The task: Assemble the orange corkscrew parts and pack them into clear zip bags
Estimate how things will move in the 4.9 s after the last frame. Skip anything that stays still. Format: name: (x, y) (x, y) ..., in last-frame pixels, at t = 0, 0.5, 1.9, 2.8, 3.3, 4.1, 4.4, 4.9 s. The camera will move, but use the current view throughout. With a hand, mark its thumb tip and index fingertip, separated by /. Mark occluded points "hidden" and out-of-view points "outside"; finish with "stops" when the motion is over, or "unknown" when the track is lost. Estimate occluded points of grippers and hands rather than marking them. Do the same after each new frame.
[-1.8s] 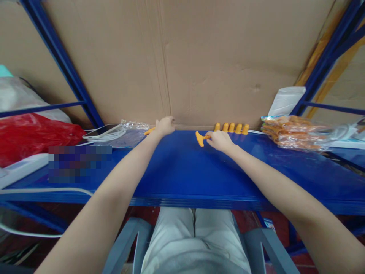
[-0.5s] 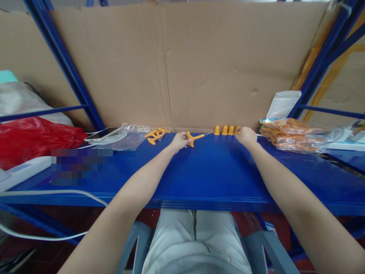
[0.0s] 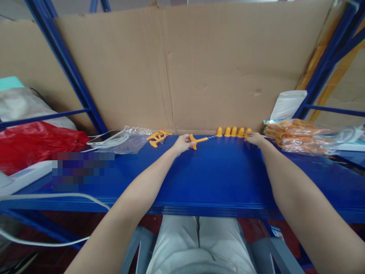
orange corkscrew sleeve: hidden (251, 131) (225, 139) (215, 140) stops

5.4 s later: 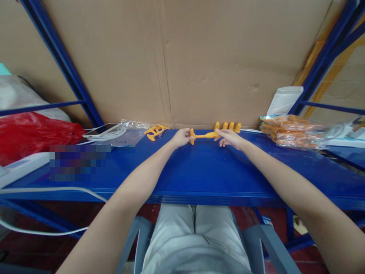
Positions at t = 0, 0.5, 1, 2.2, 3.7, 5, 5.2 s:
right hand: (214, 129)/(212, 134) (215, 134)/(212, 133) (214, 128)/(214, 136) (213, 133)/(214, 137) (214, 130)/(216, 136) (215, 136)/(216, 138) (215, 138)/(215, 138)

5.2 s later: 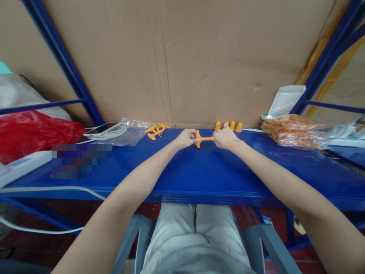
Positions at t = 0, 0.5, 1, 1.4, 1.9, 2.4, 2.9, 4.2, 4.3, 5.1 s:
orange T-handle corkscrew: (201, 139) (203, 139) (199, 136) (199, 136) (198, 137) (200, 136) (200, 135) (231, 133) stops
left hand: (200, 141)/(200, 138) (201, 141)/(201, 138) (197, 139)/(197, 136) (196, 139)/(197, 136) (196, 139)/(197, 136) (197, 138)/(199, 135) (198, 136)/(197, 131) (192, 135)/(195, 131) (192, 135)/(195, 131) (164, 131)/(154, 132)
right hand: (216, 138)/(216, 138) (217, 139)/(217, 138) (215, 137)/(215, 134) (213, 139)/(214, 136) (213, 139)/(214, 138) (214, 140)/(216, 139) (213, 138)/(212, 135) (233, 134)/(236, 135) (234, 132)/(237, 135) (231, 131)/(234, 134)

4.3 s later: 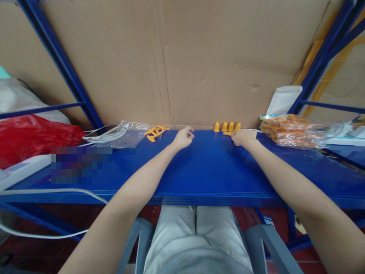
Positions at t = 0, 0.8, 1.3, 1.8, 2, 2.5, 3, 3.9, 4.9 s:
orange T-handle corkscrew: (152, 138) hidden hidden (175, 135) (183, 136) (188, 136) (188, 137) (189, 136) (193, 137)
orange corkscrew sleeve: (238, 126) (238, 126) (238, 126) (238, 126) (238, 126) (237, 128) (237, 126) (223, 128) (213, 136)
left hand: (192, 136)/(194, 133) (163, 133)/(153, 134) (162, 133)/(160, 131) (175, 135)/(175, 130) (183, 137)/(182, 134) (186, 139)/(184, 135) (188, 139)/(186, 135) (188, 139)/(187, 135) (192, 140)/(191, 136)
right hand: (233, 133)/(236, 135) (231, 132)/(234, 135) (231, 132)/(234, 134) (232, 131)/(235, 133) (238, 129)/(240, 130) (237, 132)/(232, 129) (235, 128)/(232, 128) (224, 131)/(221, 123) (215, 138)/(208, 130)

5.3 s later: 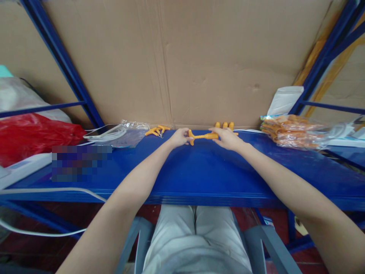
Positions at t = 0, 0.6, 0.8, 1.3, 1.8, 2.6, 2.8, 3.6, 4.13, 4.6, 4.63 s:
right hand: (214, 138)/(207, 130) (211, 137)/(210, 131) (212, 138)/(210, 132) (211, 130)/(214, 139) (211, 133)/(211, 132) (212, 133)/(213, 136) (212, 128)/(216, 137) (211, 130)/(215, 139) (212, 127)/(217, 138) (209, 135)/(212, 136) (209, 137)/(211, 135)

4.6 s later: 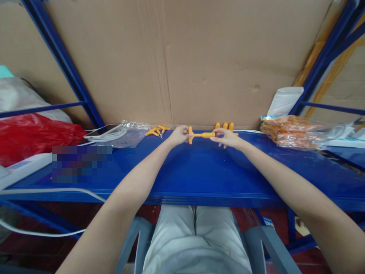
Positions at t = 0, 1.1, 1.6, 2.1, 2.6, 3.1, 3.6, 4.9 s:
orange T-handle corkscrew: (193, 135) (225, 136) (227, 136) (232, 137) stops
orange corkscrew sleeve: (208, 135) (232, 143) (238, 145) (243, 146) stops
orange T-handle corkscrew: (152, 132) (152, 132) (152, 132) (152, 132) (152, 132) (154, 132) (156, 132) (192, 139)
left hand: (193, 136)/(191, 133) (191, 137)/(191, 132) (191, 138)/(192, 133) (190, 138)/(193, 135) (186, 137)/(188, 133) (153, 136)/(153, 128) (153, 136)/(159, 130) (192, 140)/(193, 133)
right hand: (209, 137)/(211, 135) (226, 138)/(232, 137) (230, 141)/(232, 142) (234, 140)/(237, 139) (234, 139)/(238, 138) (232, 137)/(237, 136) (232, 138)/(235, 138) (234, 133)/(228, 131)

